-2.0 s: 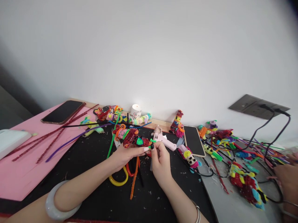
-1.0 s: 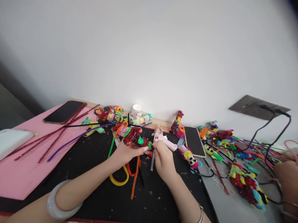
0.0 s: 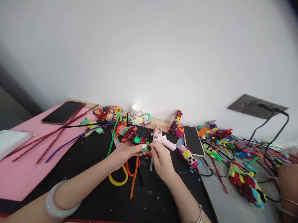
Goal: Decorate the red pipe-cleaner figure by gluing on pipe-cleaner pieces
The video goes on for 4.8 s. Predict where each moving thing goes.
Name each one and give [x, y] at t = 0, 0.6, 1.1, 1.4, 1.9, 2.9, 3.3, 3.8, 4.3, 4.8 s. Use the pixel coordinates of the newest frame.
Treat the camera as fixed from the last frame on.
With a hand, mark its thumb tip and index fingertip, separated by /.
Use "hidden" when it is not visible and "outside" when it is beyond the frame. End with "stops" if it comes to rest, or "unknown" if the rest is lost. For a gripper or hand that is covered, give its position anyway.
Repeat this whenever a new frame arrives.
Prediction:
red pipe-cleaner figure: [133, 137] [133, 137] [125, 131] [121, 129] [124, 130] [129, 131] [128, 129] stops
pale pink glue gun: [161, 138] [161, 138] [161, 138] [161, 138] [161, 138] [167, 135] [162, 139] [161, 141] stops
left hand: [147, 144]/[146, 145] [147, 146]/[148, 145] [140, 135]/[139, 141] [137, 132]/[136, 139] [139, 134]/[138, 139] [139, 138]/[138, 137] [138, 136]/[135, 133] [137, 134]/[133, 131] [135, 133]/[131, 132] [133, 131]/[129, 131]
right hand: [152, 148]/[149, 152] [155, 146]/[153, 152] [159, 145]/[159, 152] [157, 145]/[157, 152] [151, 147]/[147, 151] [163, 139]/[163, 133] [159, 143]/[159, 137] [157, 146]/[160, 141] stops

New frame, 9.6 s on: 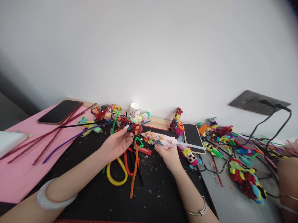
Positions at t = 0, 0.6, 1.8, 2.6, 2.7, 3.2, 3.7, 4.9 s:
right hand: [154, 145]/[156, 139] [154, 144]/[158, 143] [155, 143]/[159, 143] [154, 144]/[160, 145] [155, 144]/[159, 144] [155, 143]/[159, 143] [155, 144]/[160, 145] [154, 145]/[160, 146]

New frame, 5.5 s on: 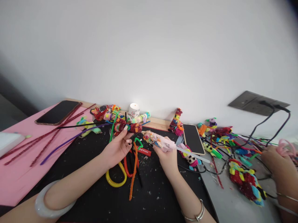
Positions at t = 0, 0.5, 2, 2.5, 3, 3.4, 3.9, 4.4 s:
red pipe-cleaner figure: [125, 126] [126, 127] [130, 130] [132, 132] [136, 135] [137, 137] [132, 130] [134, 133]
short green pipe-cleaner piece: [138, 142] [138, 142] [152, 140] [148, 151] [146, 151] [146, 152] [151, 144] [148, 148]
left hand: [126, 130]/[128, 128] [130, 128]/[125, 133] [129, 127]/[135, 126] [132, 131]/[135, 132] [135, 135]/[142, 137] [136, 136]/[142, 139] [131, 130]/[134, 132] [134, 134]/[143, 137]
right hand: [154, 145]/[159, 145] [160, 142]/[159, 137] [162, 141]/[158, 137] [154, 145]/[151, 143] [153, 145]/[149, 144] [152, 146]/[148, 146] [159, 143]/[155, 139] [156, 145]/[150, 142]

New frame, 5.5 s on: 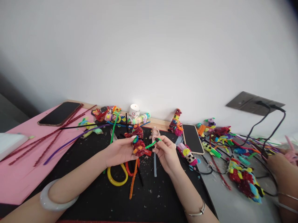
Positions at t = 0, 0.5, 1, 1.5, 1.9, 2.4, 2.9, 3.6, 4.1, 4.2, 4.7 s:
red pipe-cleaner figure: [138, 139] [135, 133] [138, 137] [138, 138] [138, 138] [138, 138] [139, 138] [137, 136] [135, 133] [134, 133] [134, 146]
short green pipe-cleaner piece: [151, 145] [149, 148] [144, 153] [145, 154] [144, 155] [145, 155] [145, 155] [149, 147] [151, 143] [150, 142] [150, 138]
left hand: [137, 139]/[140, 138] [134, 133]/[137, 134] [137, 136]/[143, 139] [138, 137]/[144, 142] [139, 138]/[145, 143] [140, 139]/[145, 144] [140, 139]/[145, 145] [142, 140]/[142, 140] [142, 140]/[140, 133] [141, 140]/[139, 132] [141, 150]/[145, 139]
right hand: [158, 140]/[157, 139] [156, 143]/[154, 140] [152, 145]/[154, 145] [152, 145]/[154, 146] [152, 145]/[154, 147] [153, 145]/[155, 147] [152, 146]/[154, 148] [153, 145]/[152, 143] [155, 146]/[150, 141] [155, 146]/[150, 140] [154, 143]/[152, 142]

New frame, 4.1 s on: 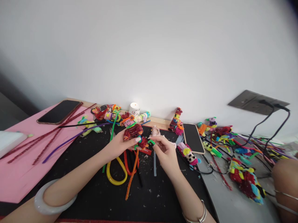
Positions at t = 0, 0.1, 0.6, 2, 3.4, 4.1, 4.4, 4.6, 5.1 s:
red pipe-cleaner figure: [135, 132] [134, 132] [134, 145] [132, 151] [131, 137] [132, 134] stops
left hand: [142, 139]/[140, 131] [141, 139]/[139, 131] [141, 149]/[145, 138] [138, 149]/[143, 141] [140, 142]/[143, 138] [141, 140]/[138, 136] [141, 138]/[136, 134] [141, 138]/[136, 133] [141, 138]/[137, 132]
right hand: [155, 145]/[150, 140] [155, 145]/[151, 139] [154, 142]/[152, 141] [156, 142]/[153, 141] [154, 144]/[150, 146] [152, 145]/[149, 147] [152, 146]/[146, 145] stops

